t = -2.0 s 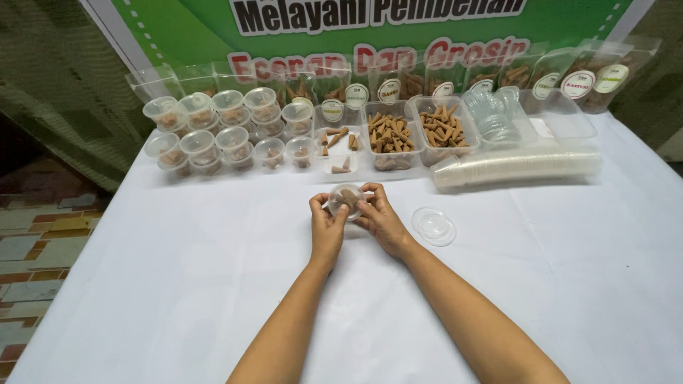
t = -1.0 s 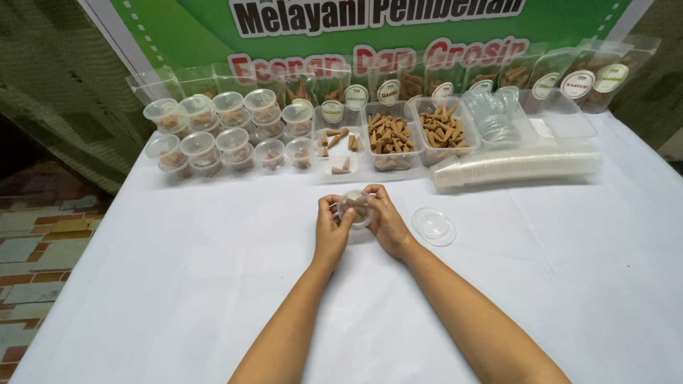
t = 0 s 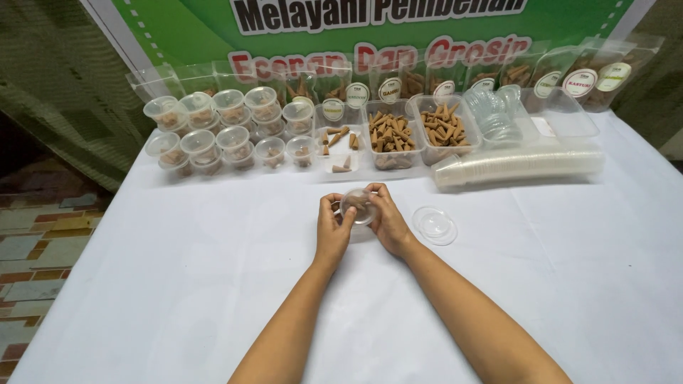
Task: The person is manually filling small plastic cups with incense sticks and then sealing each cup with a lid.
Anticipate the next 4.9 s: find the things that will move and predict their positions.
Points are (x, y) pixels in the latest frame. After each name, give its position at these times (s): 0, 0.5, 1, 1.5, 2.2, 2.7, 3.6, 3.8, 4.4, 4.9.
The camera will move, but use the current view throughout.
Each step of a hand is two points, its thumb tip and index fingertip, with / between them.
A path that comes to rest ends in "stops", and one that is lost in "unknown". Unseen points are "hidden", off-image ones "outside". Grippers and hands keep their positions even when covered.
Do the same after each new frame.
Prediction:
clear lidded cup of incense cones: (359, 207) (360, 208) (356, 209) (355, 208) (353, 207) (350, 204) (316, 189) (292, 178) (266, 142) (264, 140)
left hand: (353, 209)/(345, 200) (354, 210)/(348, 200) (356, 210)/(346, 198) (355, 210)/(345, 193) (352, 210)/(340, 197) (347, 206)/(337, 195) (297, 195)/(301, 191) (278, 187)/(276, 178) (253, 156)/(253, 145) (263, 164)/(256, 156)
right hand: (369, 193)/(365, 189) (368, 194)/(363, 190) (367, 196)/(362, 190) (366, 194)/(360, 190) (363, 196)/(360, 192) (365, 194)/(362, 188) (322, 197)/(332, 184) (302, 183)/(311, 175) (280, 155)/(285, 138) (280, 168)/(285, 144)

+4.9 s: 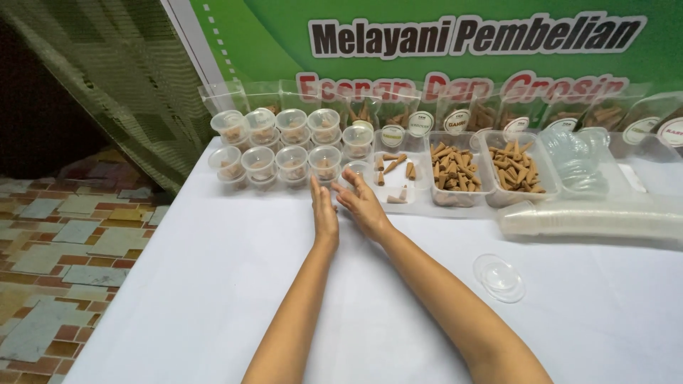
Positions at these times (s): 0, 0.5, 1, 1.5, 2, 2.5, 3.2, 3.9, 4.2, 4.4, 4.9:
small clear plastic cup: hidden hidden hidden hidden hidden (524, 215) (419, 228) (384, 226) (385, 223) stops
left hand: (322, 187)/(314, 177) (413, 248)/(404, 225) (452, 282)/(446, 248) (455, 284)/(456, 253) (467, 271)/(465, 241) (509, 227)/(521, 197) (429, 236)/(412, 207) (397, 230)/(371, 208) stops
right hand: (339, 193)/(345, 169) (459, 258)/(453, 251) (464, 279)/(460, 256) (477, 273)/(468, 257) (545, 242)/(539, 213) (532, 242)/(532, 211) (530, 247)/(533, 212) (521, 249)/(522, 217) (448, 224)/(447, 203) (404, 180)/(404, 176) (372, 174)/(384, 191)

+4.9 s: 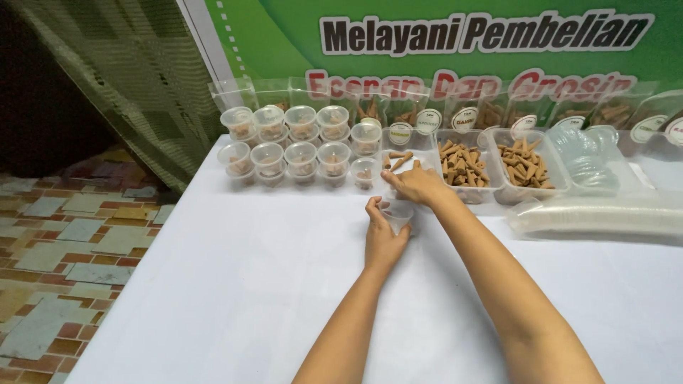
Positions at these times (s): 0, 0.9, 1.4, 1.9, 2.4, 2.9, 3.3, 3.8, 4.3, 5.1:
brown incense cone: (401, 198) (393, 202) (392, 212) hidden hidden hidden hidden hidden hidden hidden
brown incense cone: hidden hidden hidden hidden hidden hidden (404, 198) (399, 208) (399, 213) hidden
right hand: (383, 169)/(393, 187) (394, 202)/(388, 189) (396, 218)/(392, 209) (409, 182)/(406, 184) (407, 189)/(399, 188) (400, 178)/(404, 175) (409, 197)/(399, 188) (409, 205)/(402, 199) (407, 217)/(404, 215) (396, 198)/(398, 198)

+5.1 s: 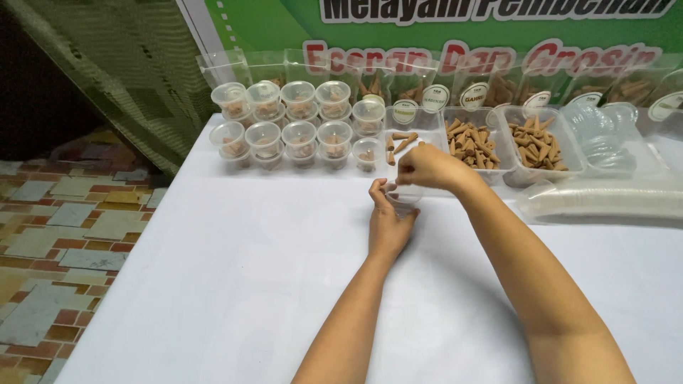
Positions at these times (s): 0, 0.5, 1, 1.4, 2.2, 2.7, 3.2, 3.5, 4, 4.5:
brown incense cone: (391, 158) (390, 156) (390, 155) (390, 154) (402, 191) (407, 204) (402, 202) (403, 202) (407, 203) hidden
long brown incense cone: (403, 145) (403, 145) (403, 145) (403, 145) (403, 145) (403, 145) (395, 152) (395, 150) (420, 189) (402, 201)
right hand: (399, 181)/(402, 181) (385, 161)/(386, 158) (385, 162)/(386, 156) (393, 160)/(391, 156) (409, 195)/(405, 183) (411, 184)/(405, 181) (400, 154)/(394, 149) (405, 153)/(406, 151) (423, 187)/(412, 184) (409, 210)/(403, 209)

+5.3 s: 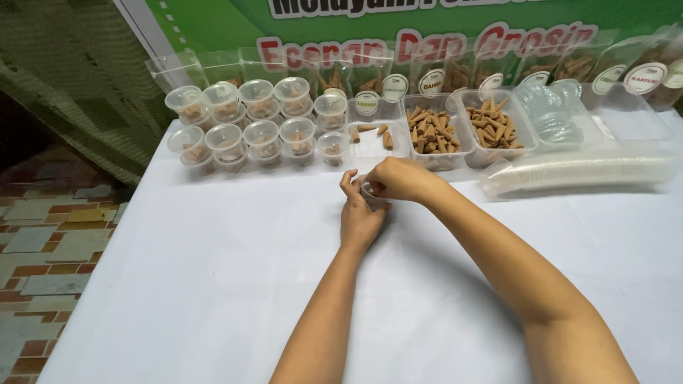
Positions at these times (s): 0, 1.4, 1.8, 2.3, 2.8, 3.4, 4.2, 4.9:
left hand: (390, 206)/(359, 172) (396, 210)/(374, 173) (393, 209)/(375, 182) (378, 192)/(361, 177) (371, 185)/(359, 177) (366, 184)/(366, 180) (370, 187)/(375, 188) (370, 186)/(374, 186)
right hand: (382, 195)/(381, 194) (385, 202)/(389, 175) (395, 189)/(395, 174) (393, 188)/(388, 176) (388, 195)/(389, 181) (387, 192)/(385, 180) stops

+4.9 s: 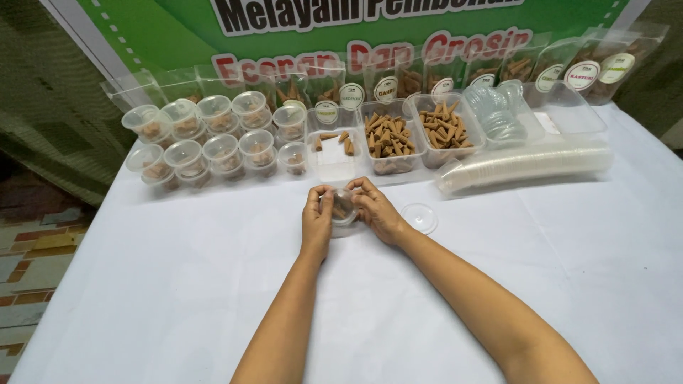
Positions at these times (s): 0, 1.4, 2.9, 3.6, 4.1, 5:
small clear plastic cup: (340, 208) (345, 211) (343, 210) (342, 205) (347, 192) (347, 206)
clear round plastic lid: (340, 204) (344, 203) (343, 205) (342, 203) (347, 190) (347, 200)
left hand: (329, 192)/(334, 191) (332, 194)/(338, 194) (331, 193)/(336, 194) (325, 194)/(329, 193) (341, 199)/(325, 190) (331, 196)/(335, 192)
right hand: (351, 196)/(346, 188) (347, 201)/(346, 191) (351, 195)/(347, 189) (352, 194)/(349, 184) (362, 186)/(359, 177) (359, 192)/(354, 185)

